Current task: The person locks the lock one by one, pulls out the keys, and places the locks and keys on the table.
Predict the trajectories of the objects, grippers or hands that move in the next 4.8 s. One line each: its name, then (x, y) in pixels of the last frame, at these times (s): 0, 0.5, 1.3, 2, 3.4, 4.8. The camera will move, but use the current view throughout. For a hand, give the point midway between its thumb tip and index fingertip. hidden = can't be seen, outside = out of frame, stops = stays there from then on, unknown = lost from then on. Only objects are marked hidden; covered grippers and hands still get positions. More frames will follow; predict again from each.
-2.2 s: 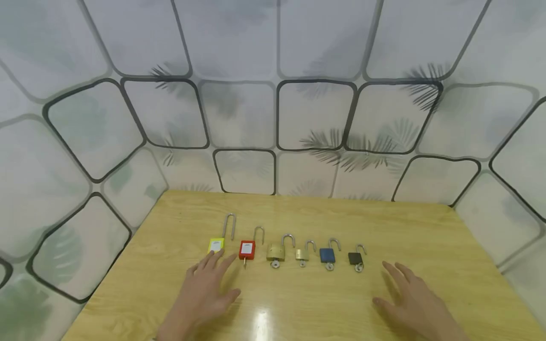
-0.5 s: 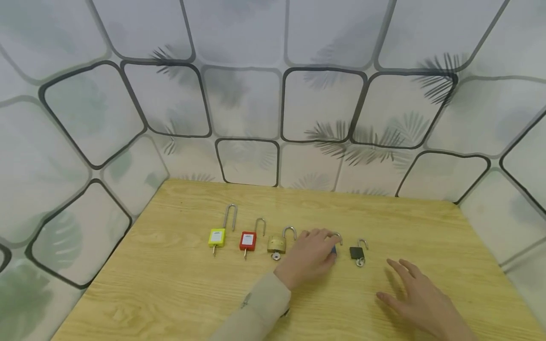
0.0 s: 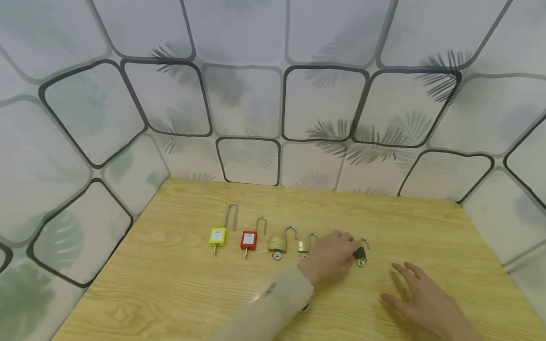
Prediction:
black padlock: (360, 253) (360, 253) (358, 263) (358, 266) (341, 241) (329, 247)
silver keys on ring: (362, 262) (362, 262) (357, 278) hidden (341, 258) (328, 264)
left hand: (355, 249) (358, 261) (354, 271) (355, 276) (340, 246) (328, 253)
right hand: (384, 278) (390, 279) (388, 281) (391, 275) (371, 240) (331, 233)

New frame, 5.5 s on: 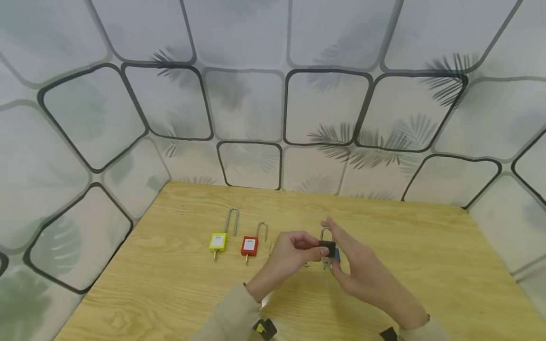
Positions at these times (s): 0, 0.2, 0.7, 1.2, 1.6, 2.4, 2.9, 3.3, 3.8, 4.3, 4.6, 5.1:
black padlock: (328, 247) (328, 248) (329, 252) (329, 255) (328, 254) (319, 245) (315, 239) (319, 243) (319, 246) (305, 233) (303, 236) (304, 238)
silver keys on ring: (325, 264) (325, 264) (326, 267) hidden hidden (320, 262) (317, 257) (318, 261) (317, 265) (316, 271) (342, 272) (366, 275)
left hand: (325, 249) (324, 249) (326, 251) (325, 253) (325, 253) (318, 246) (312, 239) (316, 241) (317, 244) (304, 231) (301, 233) (301, 236)
right hand: (331, 239) (330, 242) (329, 245) (329, 250) (327, 250) (328, 250) (322, 262) (316, 259) (316, 263) (316, 272) (341, 270) (365, 276)

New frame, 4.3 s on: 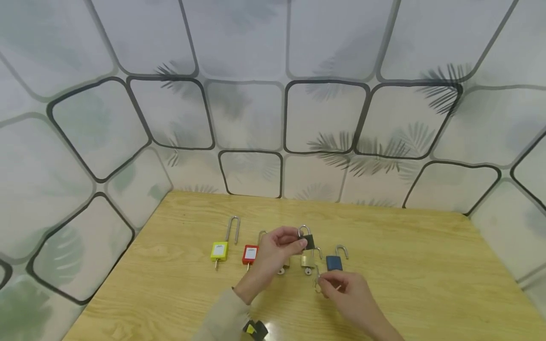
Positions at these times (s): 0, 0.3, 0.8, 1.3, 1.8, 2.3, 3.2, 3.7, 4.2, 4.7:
black padlock: (306, 240) (304, 243) (305, 245) (305, 246) (306, 248) (326, 258) (362, 259) stops
silver keys on ring: (317, 278) (344, 280) (368, 283) stops
left hand: (304, 238) (302, 240) (302, 243) (301, 245) (303, 246) (327, 250) (366, 254) (368, 252) (365, 252) (338, 260)
right hand: (317, 279) (343, 278) (367, 283) (371, 288) (371, 288) (386, 283) (394, 283) (396, 285) stops

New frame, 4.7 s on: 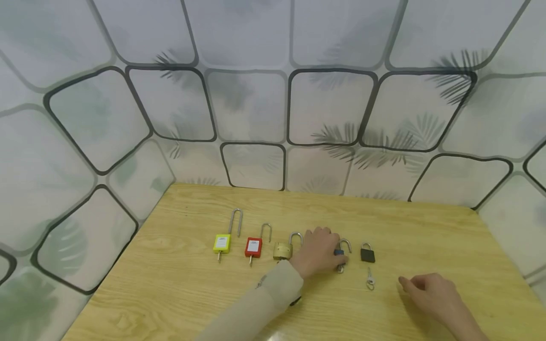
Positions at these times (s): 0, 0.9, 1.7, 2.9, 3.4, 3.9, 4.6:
blue padlock: (340, 252) (337, 256) (329, 245) (326, 253) (329, 254) (325, 255) (321, 251)
silver keys on ring: (340, 269) hidden (328, 261) (323, 269) (327, 270) (323, 272) (319, 268)
left hand: (341, 255) (339, 262) (332, 247) (326, 255) (329, 254) (326, 255) (323, 251)
right hand: (400, 283) (398, 286) (373, 254) (340, 236) (334, 230) (327, 234) (323, 243)

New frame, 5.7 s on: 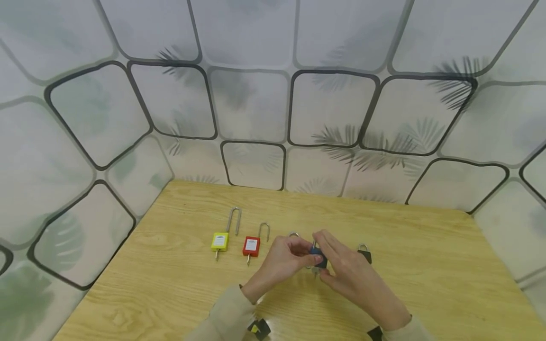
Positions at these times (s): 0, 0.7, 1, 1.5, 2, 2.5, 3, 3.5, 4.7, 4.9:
blue padlock: (318, 257) (316, 257) (316, 253) (315, 246) (319, 251) (319, 251) (320, 252) (320, 250) (303, 235) (302, 234)
silver keys on ring: (316, 272) (315, 272) (315, 270) (315, 263) (319, 269) (319, 270) (320, 273) (322, 271) (338, 280) (337, 281)
left hand: (320, 254) (318, 256) (317, 253) (316, 246) (320, 249) (320, 250) (321, 251) (321, 249) (302, 232) (301, 231)
right hand: (318, 252) (317, 253) (322, 250) (324, 270) (316, 267) (317, 268) (320, 272) (322, 271) (339, 286) (341, 287)

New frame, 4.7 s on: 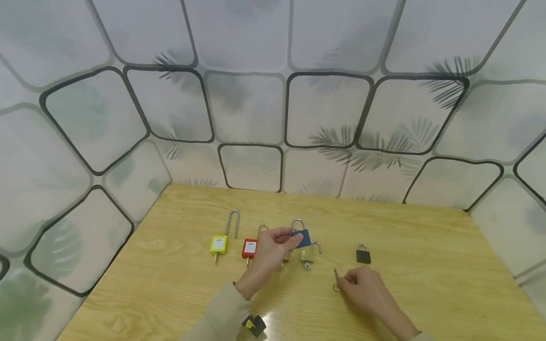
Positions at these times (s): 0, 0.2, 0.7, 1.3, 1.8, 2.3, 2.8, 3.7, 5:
blue padlock: (301, 236) (300, 235) (302, 238) (313, 244) (319, 247) (327, 251) (335, 250) stops
left hand: (300, 233) (299, 232) (302, 235) (312, 241) (319, 246) (327, 248) (334, 245) (333, 250) (308, 262)
right hand: (339, 286) (340, 287) (343, 288) (355, 280) (361, 277) (369, 279) (375, 279) stops

